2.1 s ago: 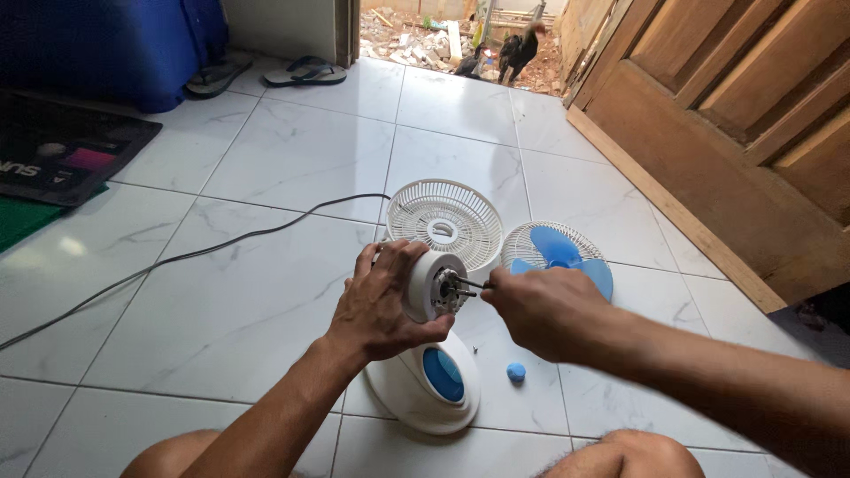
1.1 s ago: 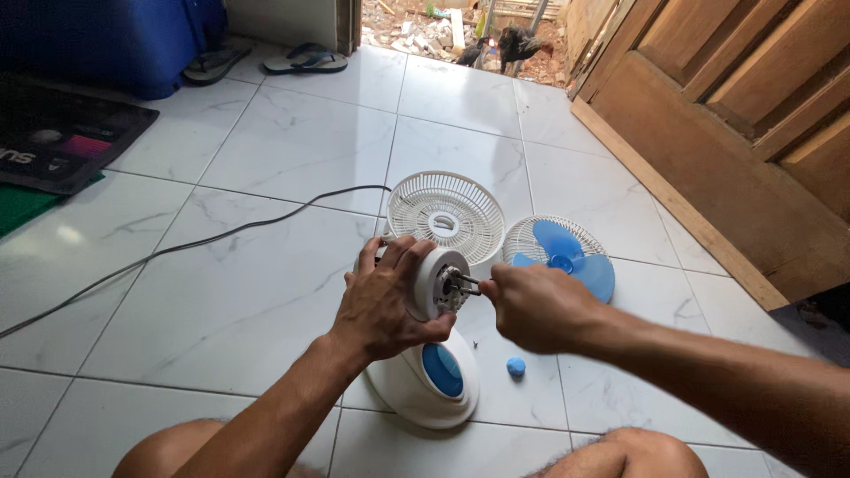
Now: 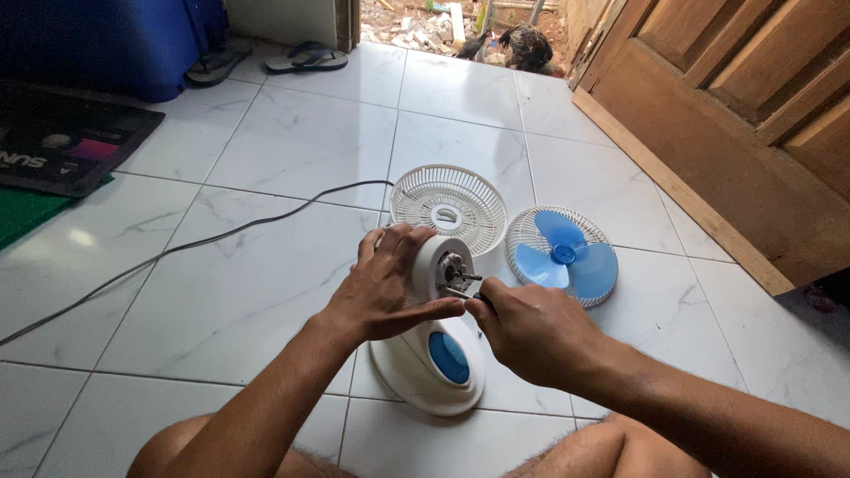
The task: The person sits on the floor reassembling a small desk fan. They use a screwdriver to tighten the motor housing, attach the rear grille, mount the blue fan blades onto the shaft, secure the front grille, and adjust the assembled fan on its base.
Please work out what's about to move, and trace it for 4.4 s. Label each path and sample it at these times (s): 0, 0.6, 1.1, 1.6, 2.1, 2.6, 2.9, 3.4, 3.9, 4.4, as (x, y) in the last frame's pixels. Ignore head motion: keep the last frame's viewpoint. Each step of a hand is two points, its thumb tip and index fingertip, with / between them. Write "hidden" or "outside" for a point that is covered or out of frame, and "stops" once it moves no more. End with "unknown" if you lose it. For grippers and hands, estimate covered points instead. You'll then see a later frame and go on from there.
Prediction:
white desk fan body with motor and base: (426, 312) (429, 312) (427, 310) (427, 310) (427, 312) (428, 308) (428, 307) (428, 308) (416, 310) (422, 288)
black-handled screwdriver: (478, 300) (476, 297) (476, 300) (475, 293) (476, 293) (479, 293) (476, 296) (477, 294) (520, 269) (479, 348)
small metal screw: (481, 333) (481, 333) (481, 333) (481, 333) (481, 333) (481, 333) (481, 333) (481, 333) (481, 333) (472, 305)
left hand: (459, 319)/(433, 232) (461, 319)/(434, 231) (455, 332)/(434, 235) (458, 324)/(434, 234) (458, 326)/(435, 233) (460, 325)/(435, 234) (461, 321)/(433, 234) (456, 319)/(432, 235) (422, 308)/(415, 216) (420, 268)/(412, 182)
right hand: (471, 305)/(494, 312) (483, 310)/(495, 304) (472, 292)/(487, 329) (486, 314)/(495, 310) (470, 308)/(501, 308) (466, 297)/(494, 327) (461, 304)/(501, 320) (461, 294)/(490, 335) (512, 283)/(515, 297) (477, 361)/(482, 352)

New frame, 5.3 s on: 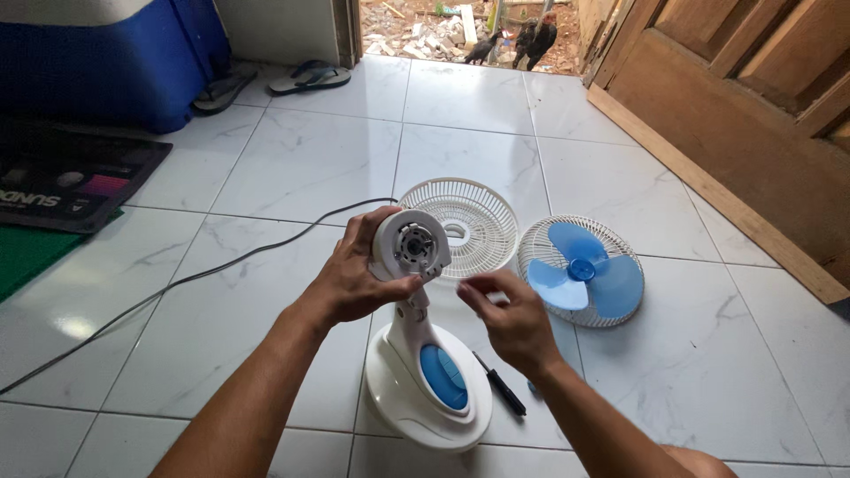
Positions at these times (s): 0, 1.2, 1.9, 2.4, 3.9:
white rear fan grille: (456, 228) (458, 211) (410, 189) (411, 287) (415, 268)
left hand: (418, 290)/(403, 209) (402, 337)/(405, 241) (244, 169)/(296, 163) (317, 278)/(299, 217) (333, 301)/(301, 256)
right hand: (465, 295)/(465, 290) (480, 261)/(476, 264) (524, 217)/(506, 221) (510, 239)/(502, 239) (487, 207)/(484, 198)

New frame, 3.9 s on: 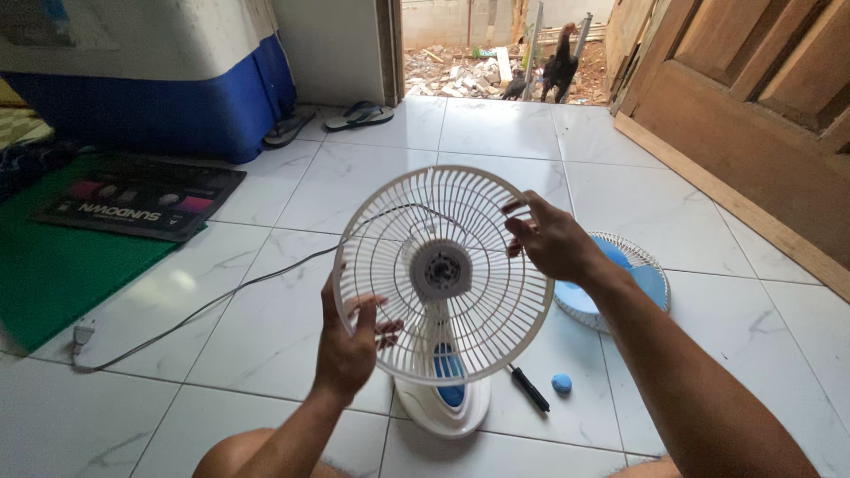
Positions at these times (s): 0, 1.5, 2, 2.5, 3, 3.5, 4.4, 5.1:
white rear fan grille: (442, 272) (441, 245) (444, 244) (447, 244) (442, 251) (446, 262) (439, 259) (451, 257)
left hand: (371, 300)/(346, 261) (358, 245)/(358, 177) (365, 252)/(350, 180) (374, 255)/(352, 181) (363, 237)/(337, 184) (428, 329)/(404, 248) (433, 283)/(431, 241) (420, 298)/(409, 256)
right hand: (511, 222)/(509, 214) (488, 265)/(477, 258) (469, 268)/(469, 258) (462, 262)/(463, 253) (466, 267)/(460, 256) (467, 261)/(463, 254) (464, 280)/(468, 267) (462, 265)/(474, 248)

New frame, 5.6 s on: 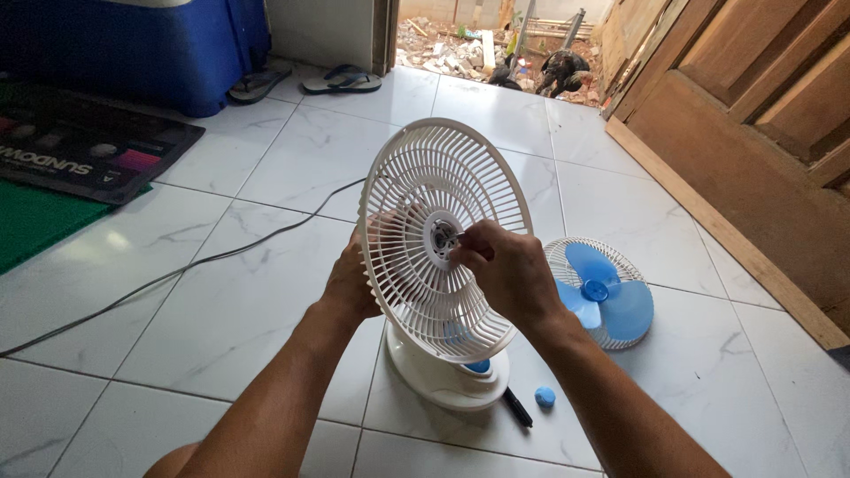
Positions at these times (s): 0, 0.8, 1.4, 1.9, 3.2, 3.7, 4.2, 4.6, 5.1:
white desk fan body with motor and base: (429, 309) (429, 312) (428, 315) (428, 314) (428, 314) (422, 316) (419, 320) (423, 321) (422, 327)
black-handled screwdriver: (514, 404) (514, 404) (514, 404) (514, 404) (514, 404) (508, 380) (561, 278) (519, 280) (502, 275)
white rear fan grille: (444, 240) (451, 241) (452, 245) (453, 246) (455, 251) (422, 242) (451, 238) (452, 239) (458, 248)
left hand: (413, 270)/(409, 226) (419, 270)/(419, 220) (413, 277)/(415, 224) (413, 280)/(416, 231) (419, 272)/(422, 230) (395, 261)/(398, 234) (415, 263)/(412, 225) (419, 279)/(407, 233) (419, 283)/(415, 233)
right hand: (456, 251)/(460, 243) (459, 261)/(463, 266) (463, 268)/(461, 257) (459, 260)/(468, 262) (467, 266)/(471, 282) (505, 390)/(520, 382) (574, 292)/(573, 289) (519, 290)/(524, 280) (513, 289)/(512, 272)

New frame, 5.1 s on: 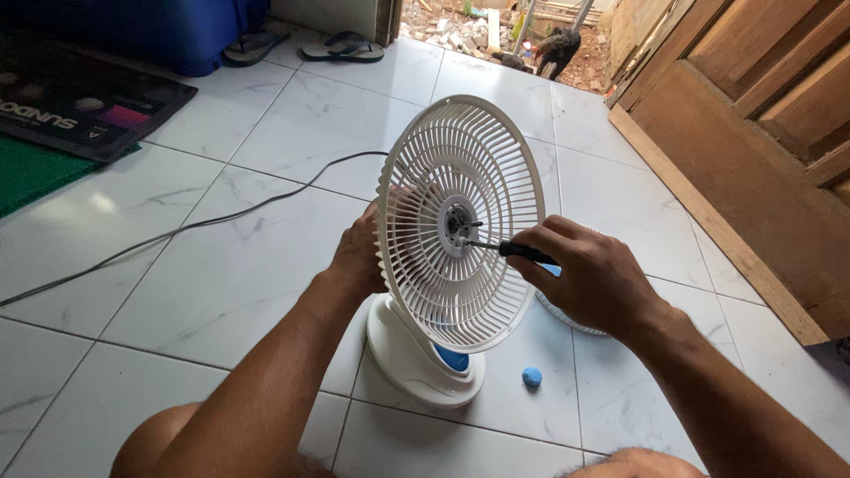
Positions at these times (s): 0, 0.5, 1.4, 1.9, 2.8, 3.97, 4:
black-handled screwdriver: (513, 250) (512, 250) (507, 249) (507, 246) (506, 246) (497, 257) (496, 257)
right hand: (514, 268)/(515, 251) (515, 270)/(512, 252) (514, 273)/(509, 254) (512, 233)/(520, 254) (520, 252)/(515, 236) (509, 272)/(515, 264) (509, 270)/(513, 266)

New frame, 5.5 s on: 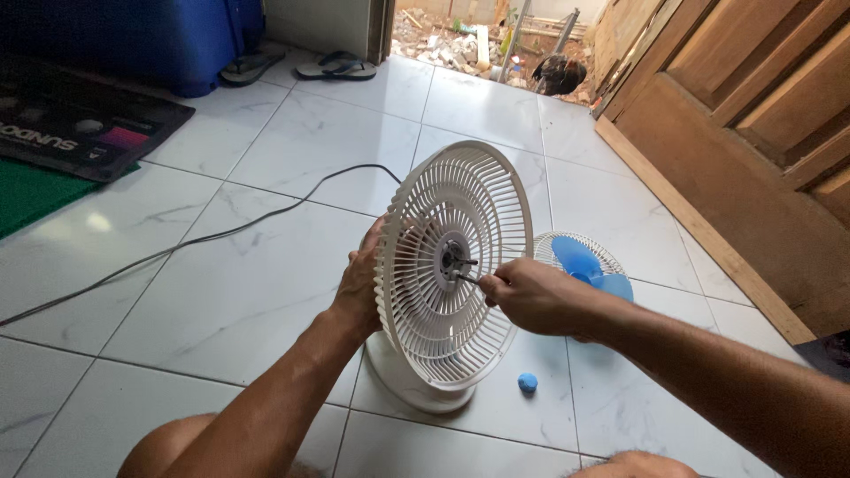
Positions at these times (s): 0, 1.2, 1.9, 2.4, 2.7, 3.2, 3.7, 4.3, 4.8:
left hand: (421, 276)/(421, 219) (410, 274)/(405, 233) (420, 288)/(413, 225) (419, 281)/(407, 216) (418, 283)/(413, 228) (420, 275)/(413, 222) (421, 276)/(413, 221) (412, 278)/(413, 237) (404, 275)/(399, 237)
right hand: (479, 282)/(494, 303) (503, 298)/(459, 266) (505, 291)/(461, 266) (489, 290)/(490, 271) (499, 291)/(462, 266) (480, 286)/(463, 271) (481, 274)/(469, 269) (513, 300)/(474, 267) (479, 295)/(473, 276)

